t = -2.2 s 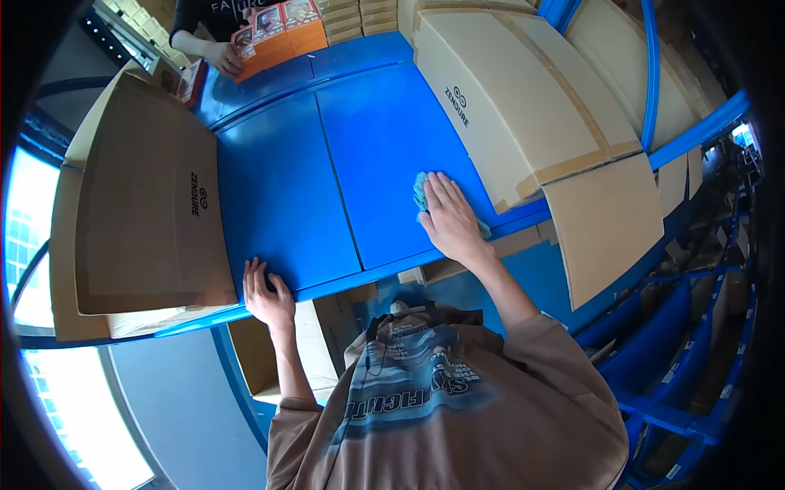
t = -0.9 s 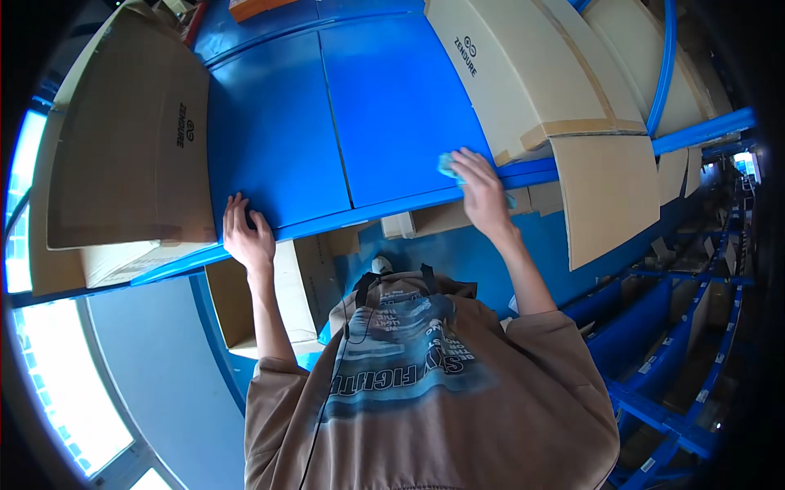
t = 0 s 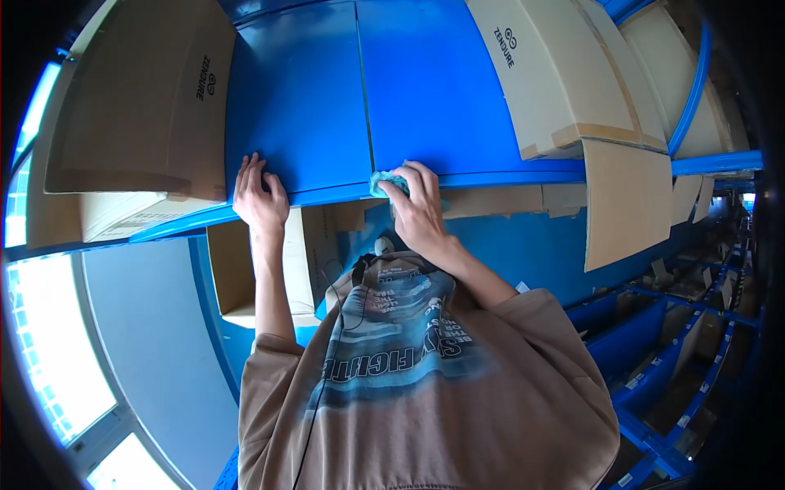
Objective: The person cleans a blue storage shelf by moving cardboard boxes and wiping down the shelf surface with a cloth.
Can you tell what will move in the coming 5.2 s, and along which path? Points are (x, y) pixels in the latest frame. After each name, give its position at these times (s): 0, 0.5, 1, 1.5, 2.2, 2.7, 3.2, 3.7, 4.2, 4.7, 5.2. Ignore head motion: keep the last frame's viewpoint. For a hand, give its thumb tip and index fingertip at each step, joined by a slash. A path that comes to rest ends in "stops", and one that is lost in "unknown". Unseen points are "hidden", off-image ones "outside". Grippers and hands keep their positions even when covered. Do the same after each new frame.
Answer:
turquoise cleaning cloth: (388, 184) (504, 175) (460, 178) (380, 190) (236, 211) (250, 134) (245, 53) (250, 38) (264, 93) (245, 175) (255, 108)
left hand: (264, 173)/(264, 162) (264, 172)/(265, 162) (273, 204)/(261, 187) (268, 240)/(241, 215) (258, 240)/(226, 230) (242, 196)/(200, 206) (241, 200)/(204, 206) (236, 202)/(202, 207) (235, 203)/(199, 207) (234, 197)/(203, 207) (241, 204)/(207, 204)
right hand: (392, 197)/(385, 184) (504, 191)/(494, 174) (471, 192)/(454, 175) (401, 202)/(372, 189) (247, 209)/(228, 208) (249, 142)/(233, 138) (251, 57)/(238, 53) (247, 44)/(239, 37) (235, 132)/(226, 110) (244, 224)/(231, 216) (248, 143)/(232, 132)

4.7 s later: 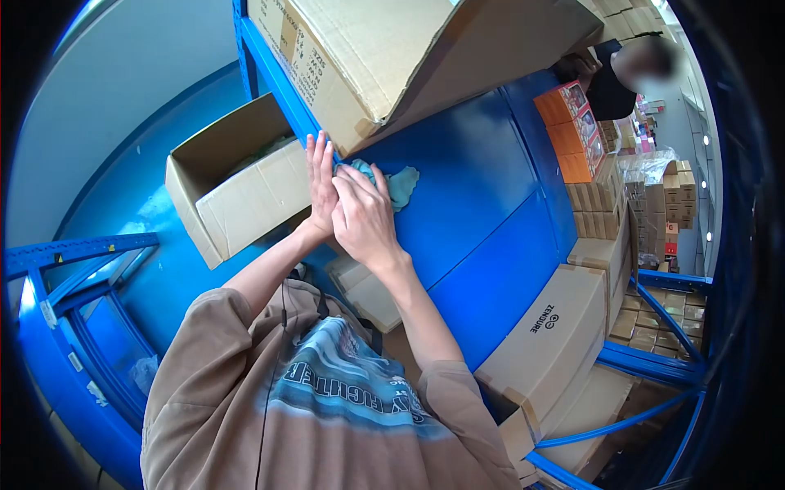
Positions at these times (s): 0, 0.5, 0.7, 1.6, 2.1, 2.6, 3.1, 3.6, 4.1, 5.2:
turquoise cleaning cloth: (390, 185) (446, 159) (469, 147) (456, 208) (505, 291) (501, 285) (533, 241) (546, 219) (545, 260) (467, 354)
left hand: (356, 172)/(337, 139) (355, 188)/(341, 142) (355, 189)/(342, 143) (357, 194)/(343, 144) (373, 193)/(360, 170) (403, 208)/(404, 210) unknown
right hand: (336, 200)/(336, 177) (409, 162)/(413, 137) (439, 139)/(444, 120) (420, 202)/(417, 187) (498, 291)/(504, 280) (487, 283)/(505, 275) (526, 230)/(536, 231) (544, 210)/(552, 211) (540, 253)/(549, 253) (456, 352)/(475, 345)

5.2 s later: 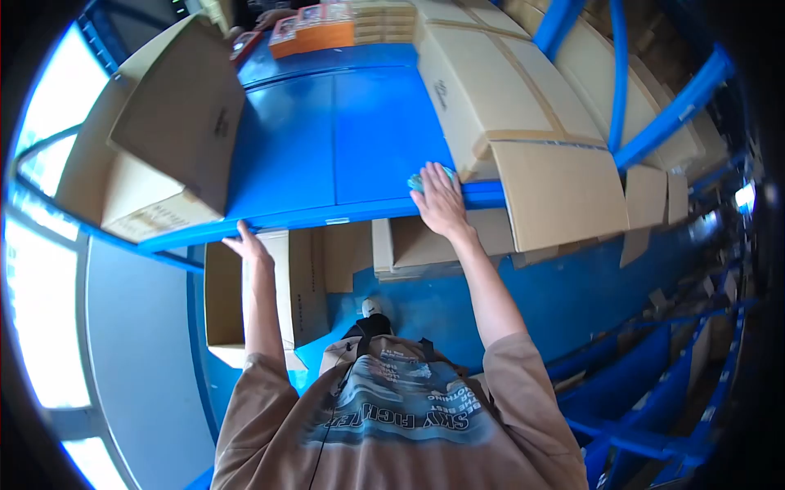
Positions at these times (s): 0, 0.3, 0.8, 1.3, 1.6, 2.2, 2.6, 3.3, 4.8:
turquoise cleaning cloth: (427, 181) (426, 184) (396, 170) (387, 132) (373, 108) (383, 74) (402, 91) (423, 160) (344, 184)
left hand: (237, 218)/(223, 233) (237, 217)/(228, 228) (240, 218)/(225, 237) (256, 228)/(249, 222) (258, 203)/(260, 199) (254, 194)/(255, 190) (255, 194)/(257, 190) (261, 193)/(265, 192) (261, 195)/(265, 192)
right hand: (413, 191)/(426, 171) (411, 197)/(424, 173) (381, 182)/(389, 159) (368, 137)/(379, 121) (359, 115)/(370, 101) (368, 77)/(379, 68) (390, 94)/(403, 85) (410, 188)/(420, 166) (343, 197)/(347, 178)

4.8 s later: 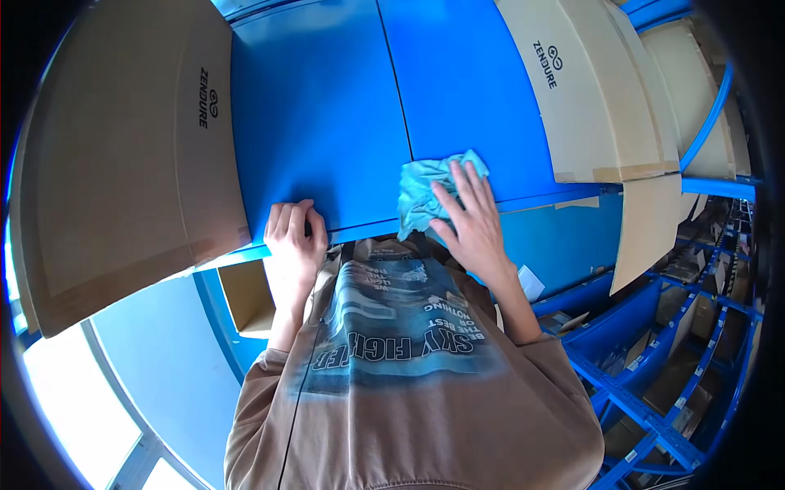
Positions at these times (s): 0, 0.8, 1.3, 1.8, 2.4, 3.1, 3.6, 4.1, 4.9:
turquoise cleaning cloth: (435, 192) (409, 206) (401, 189) (376, 62) outside (426, 61) (419, 56) (428, 84) (436, 89)
right hand: (436, 212)/(439, 183) (421, 218)/(410, 186) (399, 205)/(411, 157) (375, 64)/(388, 30) outside (408, 32)/(409, 21) (393, 65)/(387, 55) (408, 102)/(397, 92) (392, 76)/(393, 71)

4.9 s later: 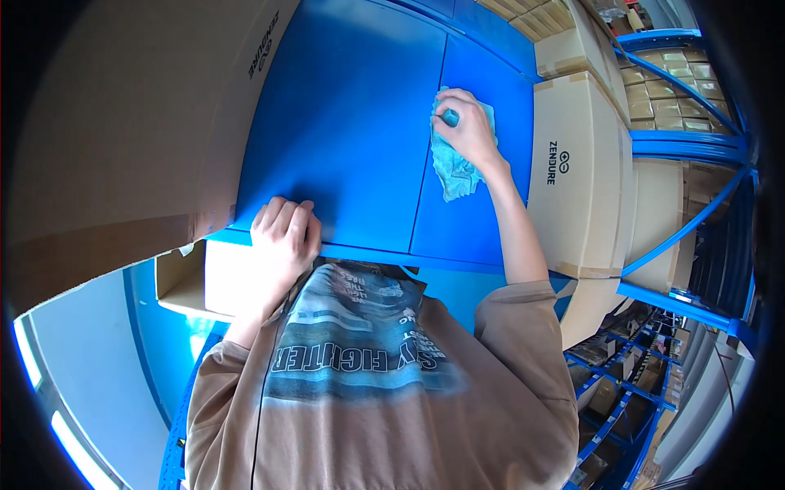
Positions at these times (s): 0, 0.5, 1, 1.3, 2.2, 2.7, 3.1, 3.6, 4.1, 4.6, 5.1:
left hand: (306, 211)/(310, 212) (308, 211)/(310, 214) (311, 212)/(312, 214) (317, 214)/(320, 210) (451, 246)/(459, 248) (363, 237)/(363, 237) (460, 255)/(467, 251) (470, 243)/(469, 243) (450, 242)/(444, 253) (391, 231)/(395, 231) (464, 264)/(477, 262)
right hand: (434, 119)/(437, 116) (440, 129)/(437, 120) (510, 182)/(537, 171) (519, 213)/(556, 204) (474, 255)/(500, 270) (477, 244)/(505, 251) (478, 251)/(497, 272) (481, 253)/(492, 268) (467, 251)/(474, 261) (451, 240)/(471, 245) (488, 264)/(510, 278)

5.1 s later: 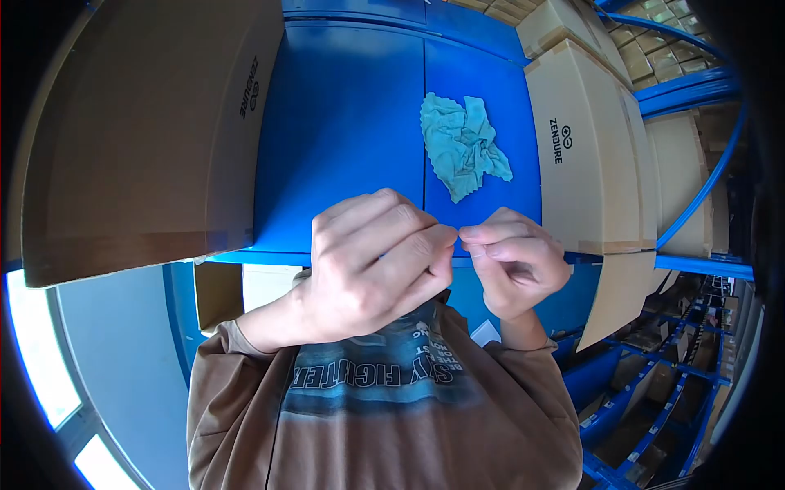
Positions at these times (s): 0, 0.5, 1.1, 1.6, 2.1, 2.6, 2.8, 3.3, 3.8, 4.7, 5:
turquoise cleaning cloth: (462, 145) (462, 145) (462, 145) (462, 145) (462, 145) (461, 106) (461, 78) (318, 138) (353, 195) (333, 59) (398, 45)
left hand: (436, 244)/(443, 237) (451, 239)/(449, 238) (461, 239)/(463, 244) (492, 258)/(500, 255) (396, 224)/(397, 224) (313, 236)/(313, 233) (310, 233)/(311, 230) (318, 237)/(312, 216) (394, 242)/(390, 199) (373, 56)/(347, 39) (434, 49)/(408, 30)
right hand: (466, 242)/(486, 251) (469, 250)/(479, 261) (479, 246)/(488, 254) (505, 266)/(520, 277) (461, 201)/(468, 179) (432, 119)/(440, 92) (422, 80)/(434, 60) (303, 180)/(295, 144) (492, 226)/(497, 206) (519, 229)/(522, 218) (518, 231)/(523, 222)

